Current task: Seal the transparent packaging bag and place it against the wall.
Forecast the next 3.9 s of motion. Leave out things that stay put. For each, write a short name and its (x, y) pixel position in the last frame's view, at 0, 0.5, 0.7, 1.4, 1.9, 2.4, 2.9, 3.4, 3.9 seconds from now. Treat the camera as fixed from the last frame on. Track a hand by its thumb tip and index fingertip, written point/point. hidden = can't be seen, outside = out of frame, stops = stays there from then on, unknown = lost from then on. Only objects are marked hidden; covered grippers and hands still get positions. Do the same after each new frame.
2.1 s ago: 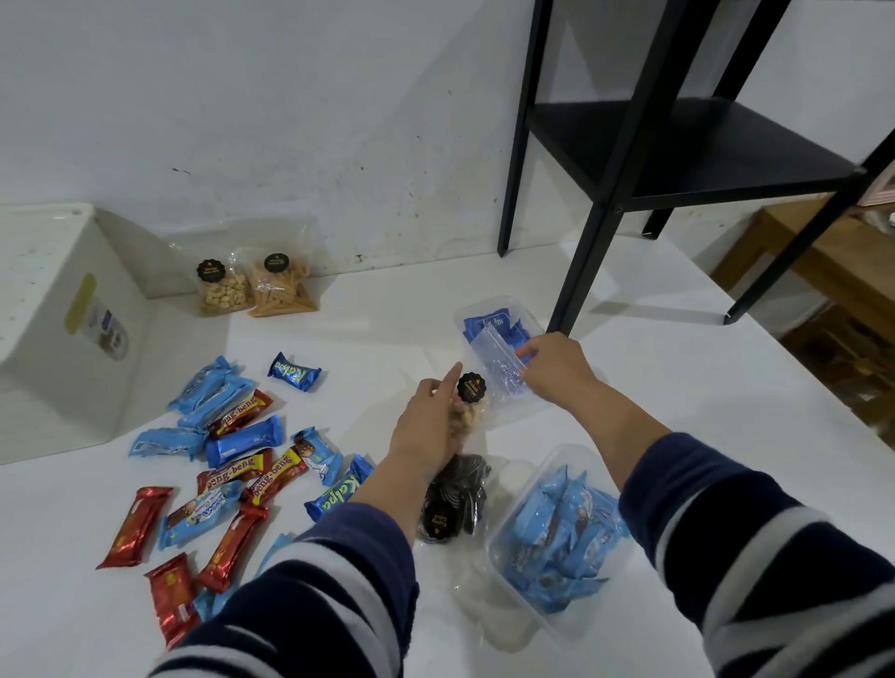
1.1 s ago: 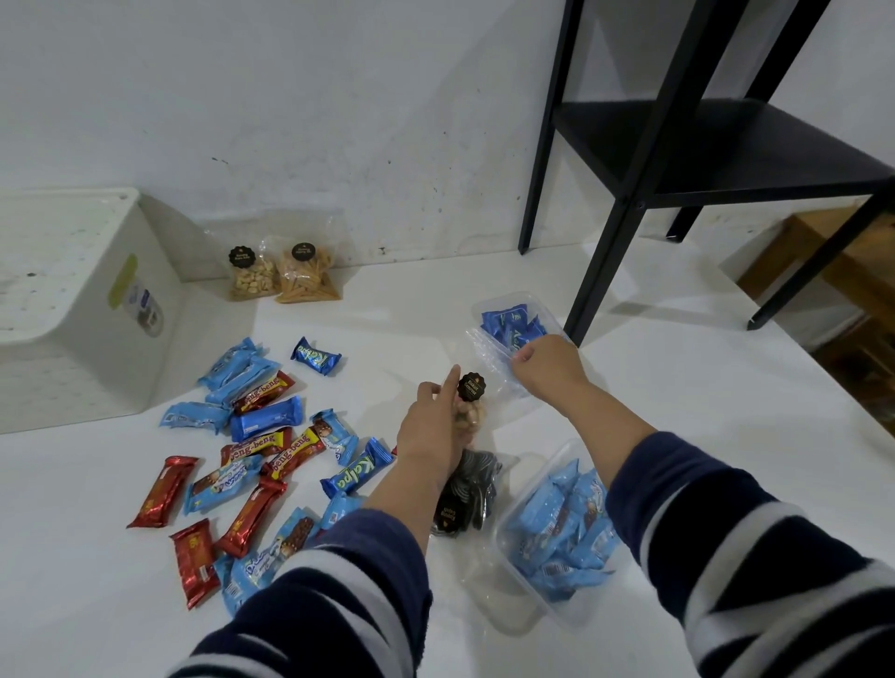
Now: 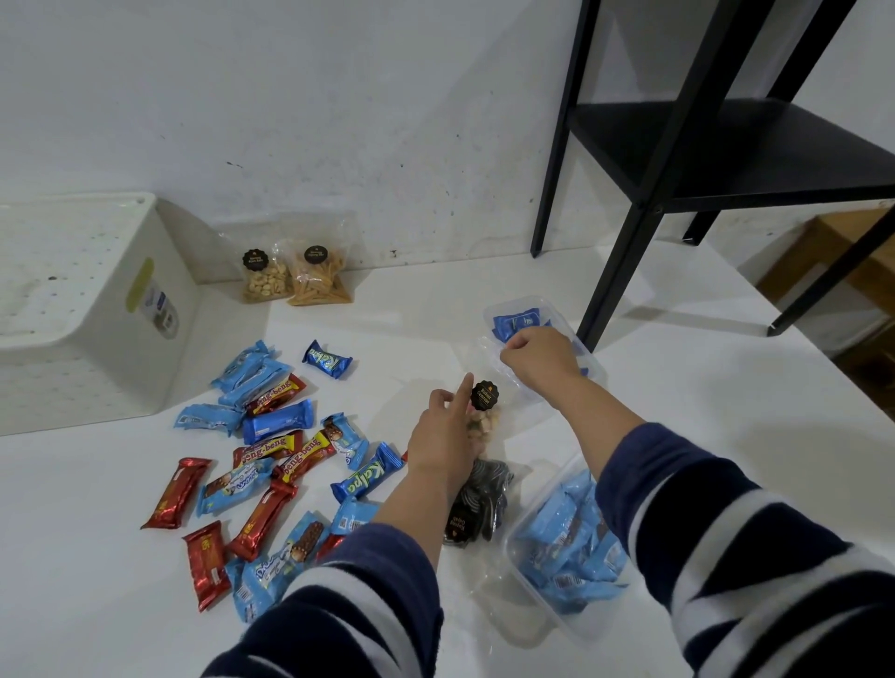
clear bag of pastel round snacks: (484, 408) (484, 409) (483, 409) (487, 407) (497, 405) (499, 408) (474, 404) (413, 330) (367, 265)
left hand: (470, 439)/(466, 372) (476, 439)/(467, 372) (477, 438)/(466, 372) (476, 436)/(467, 371) (490, 343)/(491, 365) (486, 358)/(494, 367) (455, 415)/(461, 383) (388, 350)/(400, 314) (361, 293)/(363, 254)
right hand: (513, 351)/(511, 357) (497, 341)/(493, 340) (491, 341)/(485, 344) (546, 368)/(543, 371) (523, 369)/(504, 361) (528, 359)/(512, 365) (509, 403)/(497, 362) (425, 335)/(425, 294) (378, 275)/(379, 241)

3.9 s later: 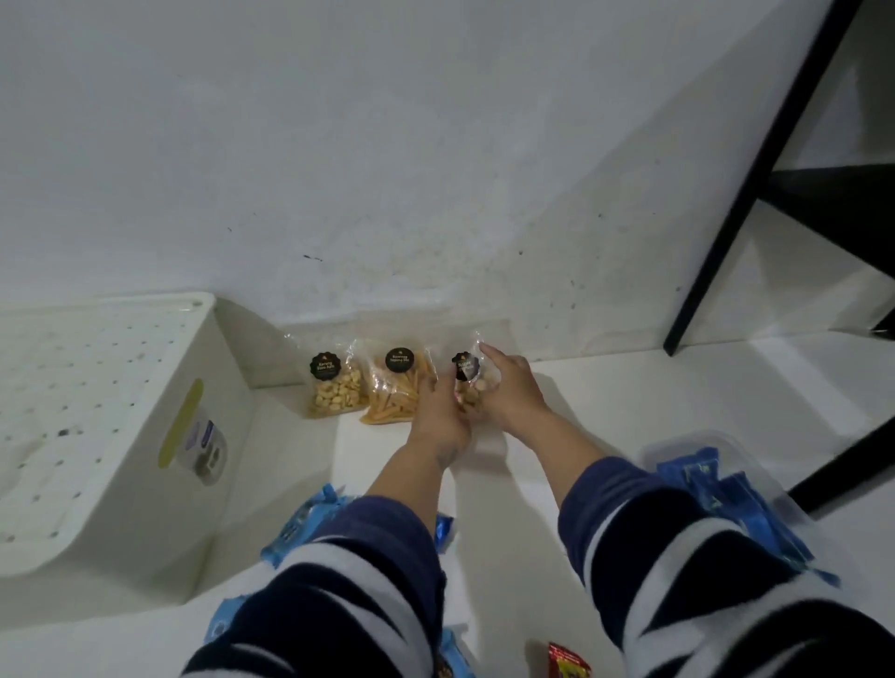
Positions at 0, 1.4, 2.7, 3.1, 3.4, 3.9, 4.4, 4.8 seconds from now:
clear bag of pastel round snacks: (470, 379) (489, 405) stops
clear bag of dark snacks: hidden outside (653, 664) (640, 647) (641, 659) (644, 661) (652, 668) (657, 675)
left hand: (459, 413)/(460, 359) outside outside/(638, 614) outside/(608, 606) outside/(608, 618) outside/(613, 628) outside/(613, 632) outside/(622, 637)
right hand: (483, 391)/(481, 343) outside (718, 573)/(717, 518) (807, 618)/(761, 580) (804, 619)/(760, 589) (754, 598)/(747, 595) (767, 603)/(750, 599) (820, 639)/(756, 587)

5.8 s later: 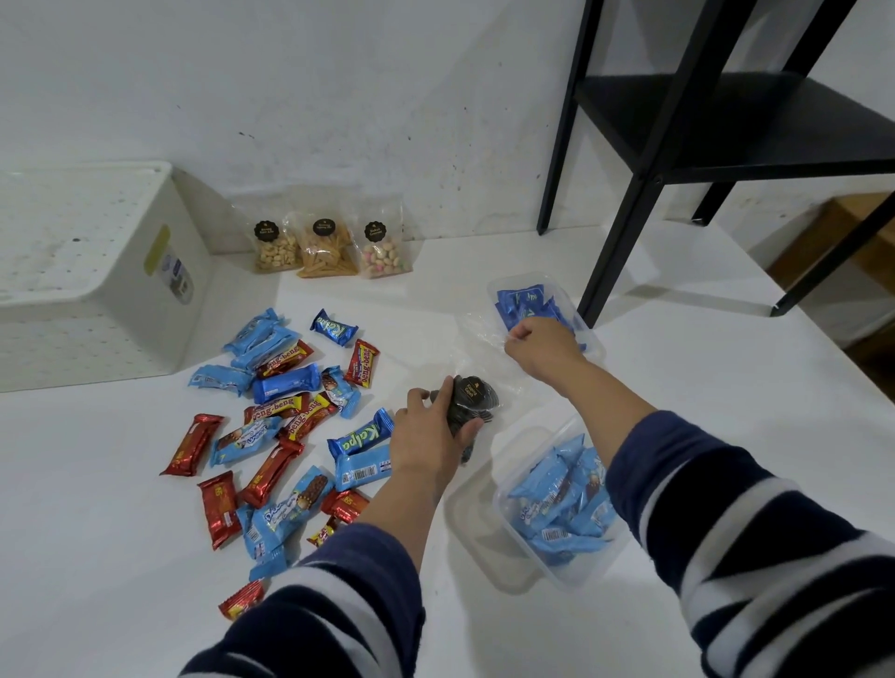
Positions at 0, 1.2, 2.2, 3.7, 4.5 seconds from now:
clear bag of dark snacks: (473, 398) (471, 400) (471, 402) (462, 399) (444, 284)
left hand: (478, 415)/(447, 370) (476, 415)/(445, 372) (477, 418)/(445, 374) (458, 417)/(457, 372) (435, 302)/(428, 261)
right hand: (512, 339)/(510, 342) (489, 330)/(480, 330) (481, 325)/(484, 327) (503, 332)/(493, 341) (445, 293)/(453, 249)

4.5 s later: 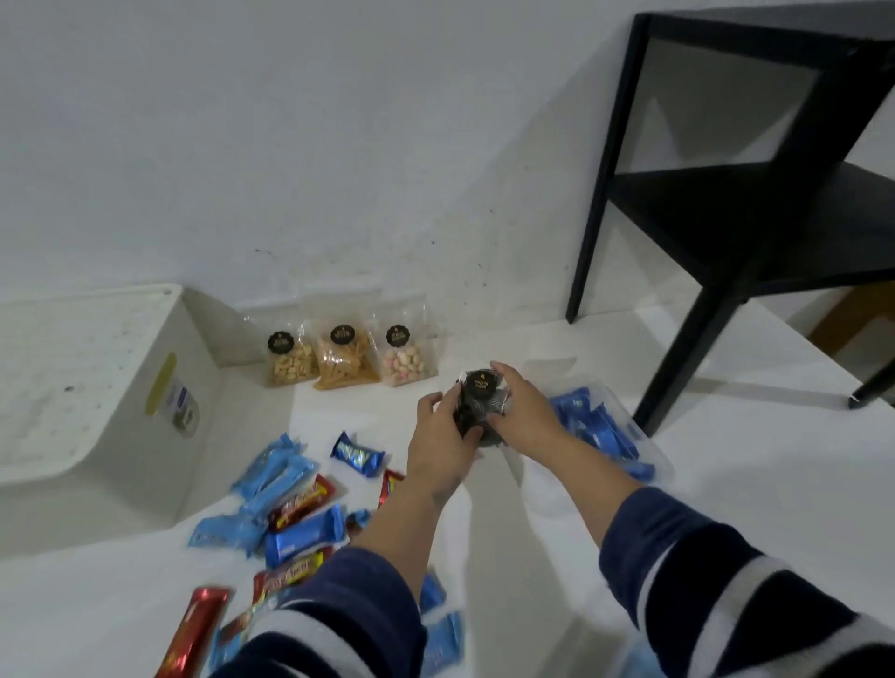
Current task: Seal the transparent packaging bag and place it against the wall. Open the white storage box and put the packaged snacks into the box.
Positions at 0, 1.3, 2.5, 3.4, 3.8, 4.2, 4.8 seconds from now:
clear bag of dark snacks: (481, 400) (463, 347) stops
white perforated storage box lid: (59, 375) (59, 375) (59, 375) (50, 381) outside outside outside
left hand: (475, 427)/(463, 377) (325, 469)/(321, 436) outside outside outside outside outside
right hand: (486, 414)/(490, 361) (386, 452)/(378, 400) outside/(63, 410) (22, 345)/(127, 301) outside outside outside

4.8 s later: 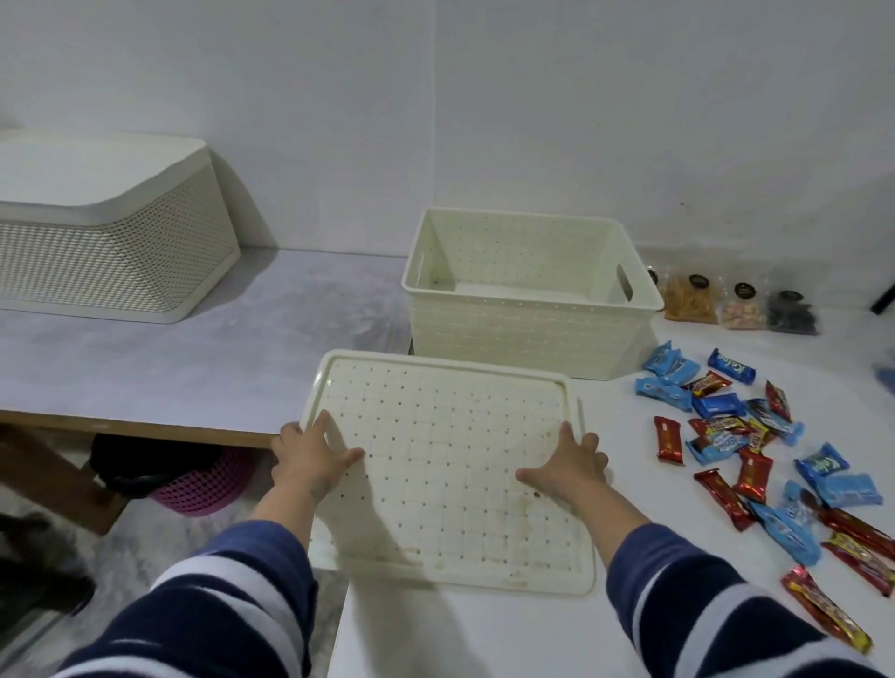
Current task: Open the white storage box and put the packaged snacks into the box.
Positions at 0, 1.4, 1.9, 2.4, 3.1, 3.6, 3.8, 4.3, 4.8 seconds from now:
clear bag of pale nuts: (652, 280) (652, 280) (652, 280) (655, 287) (664, 195) (496, 245) (469, 274) (462, 275) (458, 263)
clear bag of orange snack sticks: (694, 296) (694, 296) (694, 296) (687, 294) (713, 209) (579, 251) (540, 276) (492, 282) (495, 285)
white perforated storage box lid: (447, 468) (487, 419) stops
left hand: (362, 443)/(327, 414) (692, 382)/(682, 365) (676, 303)/(665, 281) (645, 290)/(659, 261) (654, 199)/(661, 148) (478, 244)/(485, 194) (447, 262)/(458, 221) (461, 258)/(455, 239) (479, 269)/(472, 256)
right hand: (518, 469)/(570, 419) (728, 415)/(733, 410) (721, 307)/(715, 290) (693, 299)/(703, 265) (719, 218)/(745, 171) (581, 260)/(603, 207) (541, 279)/(559, 235) (496, 290)/(510, 250) (530, 271)/(532, 256)

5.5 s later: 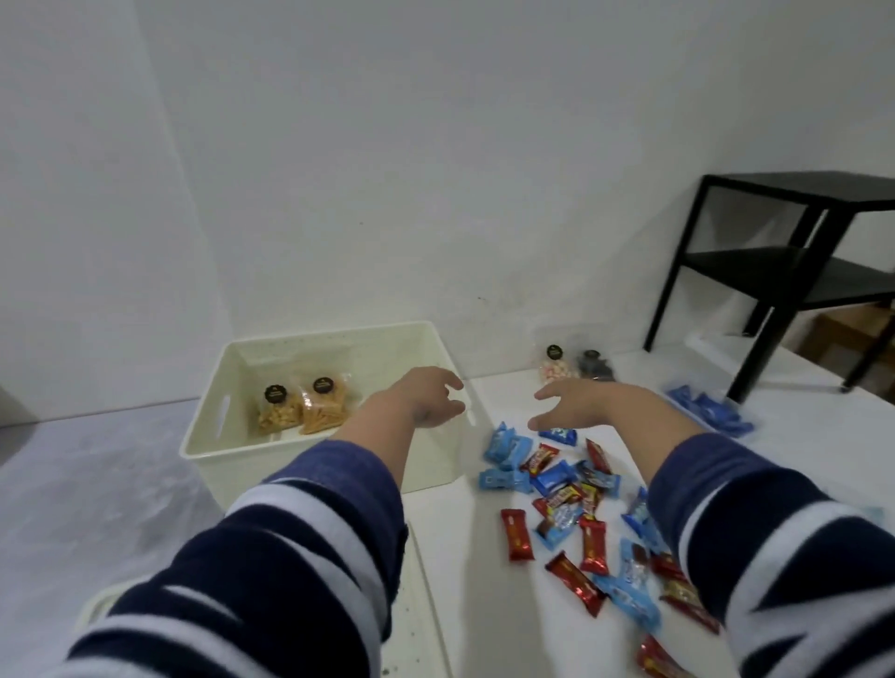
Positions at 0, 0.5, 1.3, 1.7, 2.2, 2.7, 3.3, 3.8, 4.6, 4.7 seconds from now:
clear bag of pastel round snacks: (555, 363) (555, 363) (558, 364) (555, 362) (504, 326) (363, 366) (362, 384) (369, 387) (381, 390) (381, 390)
clear bag of dark snacks: (596, 366) (596, 366) (592, 369) (593, 363) (557, 323) (440, 343) (398, 370) (397, 381) (420, 379) (420, 379)
left hand: (463, 402)/(460, 385) (571, 385)/(562, 379) (552, 373)/(537, 343) (544, 370)/(535, 337) (484, 339)/(471, 290) (339, 378)/(318, 327) (342, 394)/(333, 362) (350, 400)/(346, 361) (472, 402)/(473, 386) (515, 409)/(513, 390)
right hand: (526, 423)/(533, 392) (634, 387)/(627, 377) (603, 375)/(599, 352) (604, 372)/(604, 344) (567, 338)/(574, 296) (452, 350)/(450, 302) (407, 366)/(403, 357) (407, 388)/(408, 356) (535, 424)/(534, 398) (595, 449)/(597, 431)

